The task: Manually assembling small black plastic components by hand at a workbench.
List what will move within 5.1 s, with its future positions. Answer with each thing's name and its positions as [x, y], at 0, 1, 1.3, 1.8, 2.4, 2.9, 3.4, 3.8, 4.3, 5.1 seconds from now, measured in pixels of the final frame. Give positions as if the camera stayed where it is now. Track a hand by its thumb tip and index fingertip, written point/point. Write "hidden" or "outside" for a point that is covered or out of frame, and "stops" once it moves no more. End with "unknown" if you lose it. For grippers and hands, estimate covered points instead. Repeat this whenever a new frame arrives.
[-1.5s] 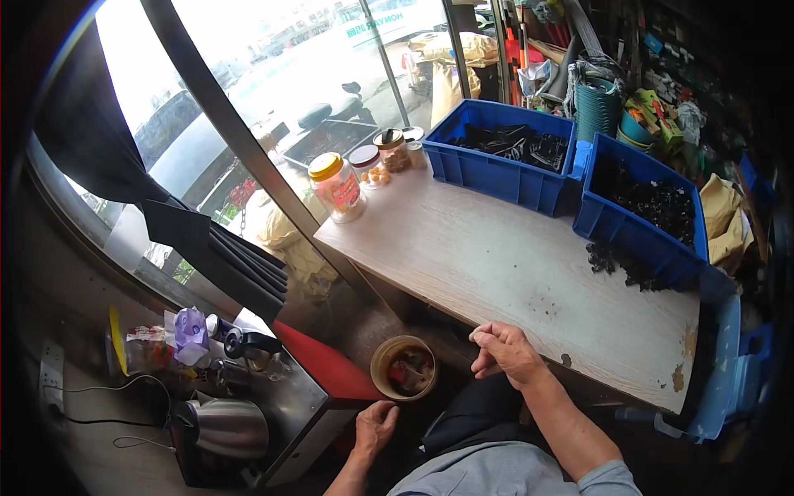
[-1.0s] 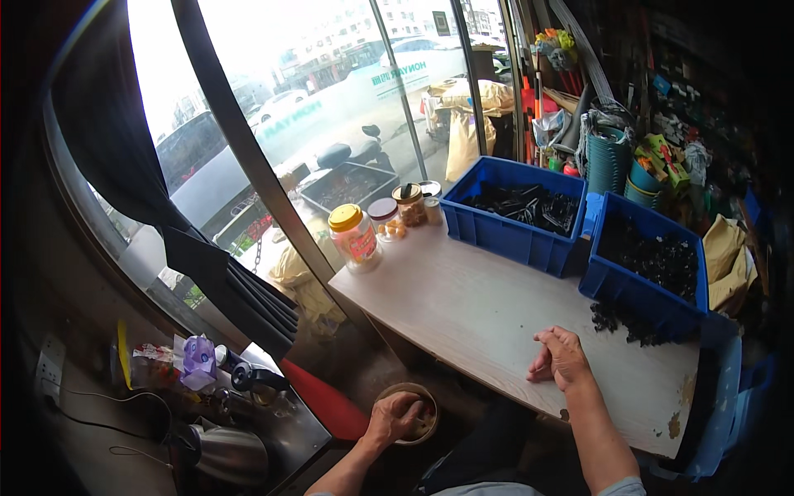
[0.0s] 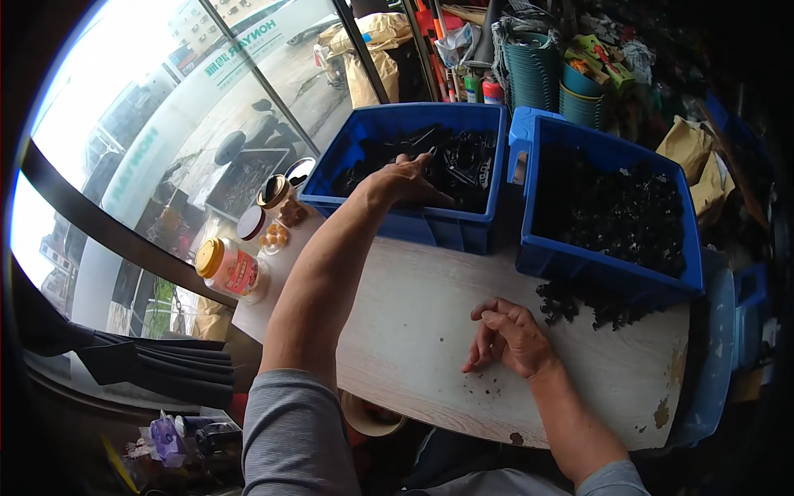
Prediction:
handful of black plastic parts: hidden hidden hidden hidden hidden [431, 159] [417, 149] [401, 146] [373, 148] [411, 257]
left hand: [450, 204]/[427, 153] [427, 183]/[417, 157] [424, 183]/[419, 160] [426, 170]/[422, 156] [435, 175]/[423, 163] [429, 165]/[420, 151] [428, 144]/[413, 139] [402, 126]/[395, 129] [355, 134]/[370, 132] [404, 241]/[389, 231]

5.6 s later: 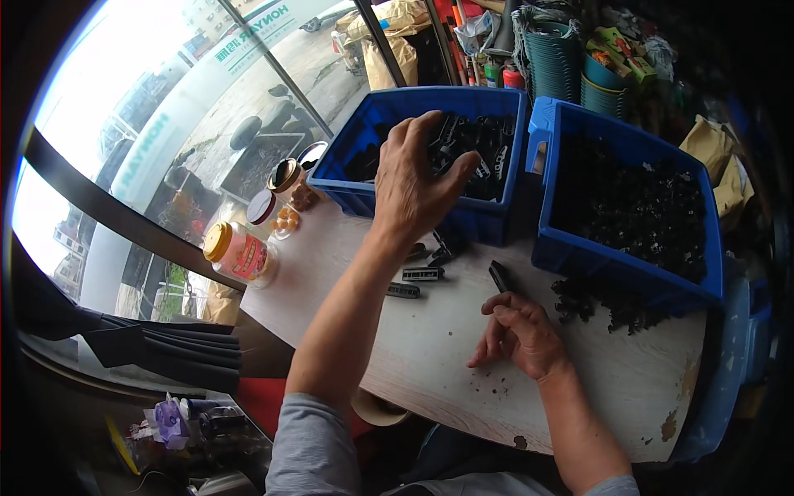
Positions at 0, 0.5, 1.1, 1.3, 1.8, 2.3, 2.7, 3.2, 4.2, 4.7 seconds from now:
handful of black plastic parts: hidden hidden hidden hidden [469, 140] [472, 139] [454, 120] [373, 109] [420, 273] [420, 273]
left hand: [474, 161]/[433, 113] [483, 158]/[467, 122] [471, 145]/[463, 128] [469, 146]/[463, 134] [474, 144]/[464, 129] [473, 144]/[462, 131] [463, 121]/[457, 113] [394, 106]/[389, 90] [470, 178]/[453, 134] [504, 151]/[514, 118]

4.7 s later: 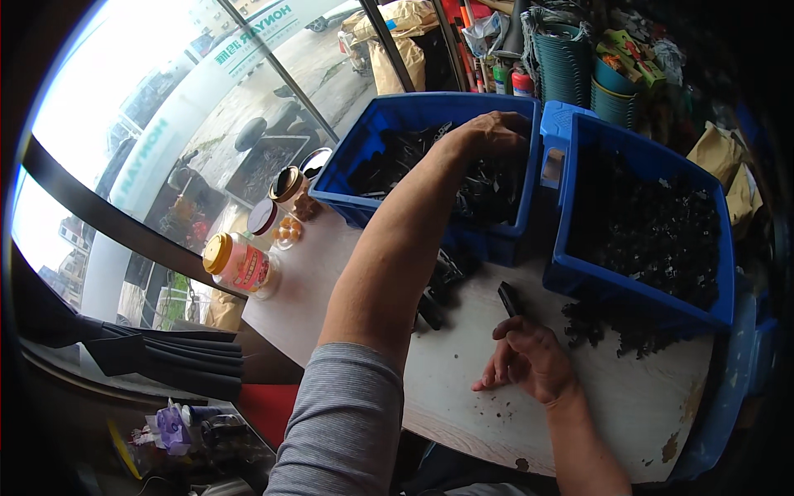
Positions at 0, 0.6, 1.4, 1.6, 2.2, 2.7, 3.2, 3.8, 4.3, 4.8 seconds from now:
handful of black plastic parts: hidden hidden [510, 142] [494, 127] [393, 252] [419, 269] hidden hidden hidden hidden
left hand: [525, 163]/[536, 128] [520, 168]/[513, 135] [511, 146]/[509, 124] [505, 138]/[495, 112] [413, 259]/[384, 225] [438, 268]/[406, 229] [503, 222]/[511, 172] [497, 217]/[505, 177] [491, 203]/[503, 172] [488, 201]/[496, 175]

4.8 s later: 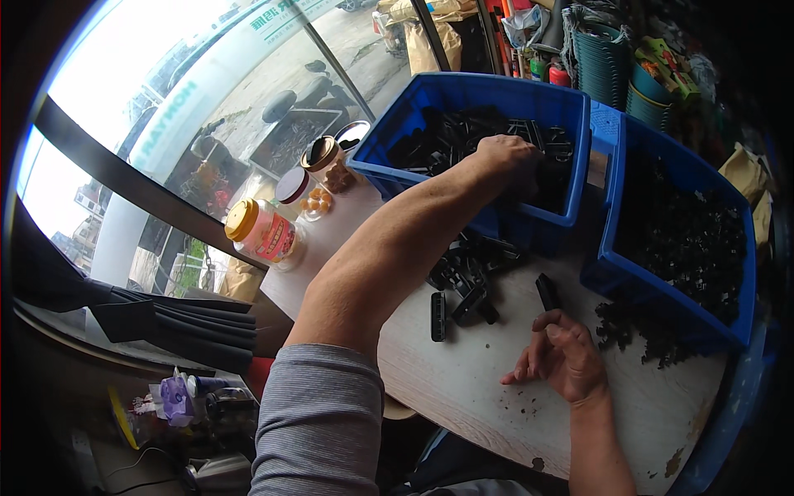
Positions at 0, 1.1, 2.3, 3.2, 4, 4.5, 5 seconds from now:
handful of black plastic parts: [538, 169] [470, 118] hidden hidden hidden hidden hidden
handful of black plastic parts: hidden hidden hidden hidden [456, 149] [451, 130] [398, 223]
left hand: [522, 189]/[531, 164] [483, 134]/[466, 106] [456, 158]/[425, 117] [449, 164]/[442, 137] [455, 159]/[463, 141] [459, 129]/[454, 113] [414, 218]/[399, 194]

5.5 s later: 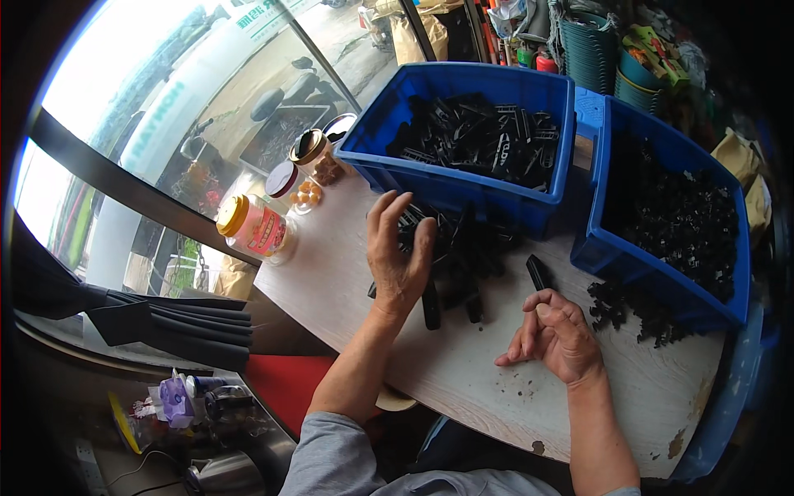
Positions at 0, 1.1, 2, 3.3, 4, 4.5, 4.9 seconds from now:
handful of black plastic parts: hidden hidden [480, 128] [385, 139] [385, 218] hidden hidden
left hand: [428, 220]/[408, 194] [484, 141]/[463, 99] [479, 147]/[476, 106] [402, 168]/[370, 118] [387, 207]/[372, 192] [474, 147]/[454, 104] [511, 189]/[511, 130]

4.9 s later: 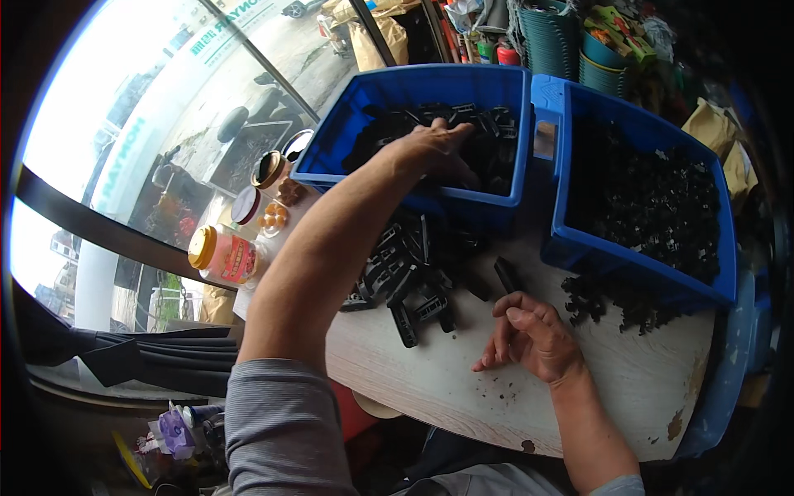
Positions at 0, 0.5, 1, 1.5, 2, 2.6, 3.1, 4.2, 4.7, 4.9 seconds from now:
handful of black plastic parts: hidden hidden hidden hidden hidden hidden [475, 137] [470, 128] [377, 102] [345, 192]
left hand: [474, 189]/[470, 126] [469, 171]/[463, 112] [465, 170]/[454, 113] [463, 159]/[444, 128] [462, 161]/[457, 126] [470, 161]/[472, 130] [473, 159]/[472, 128] [474, 150]/[468, 127] [404, 119]/[386, 100] [374, 194]/[352, 177]

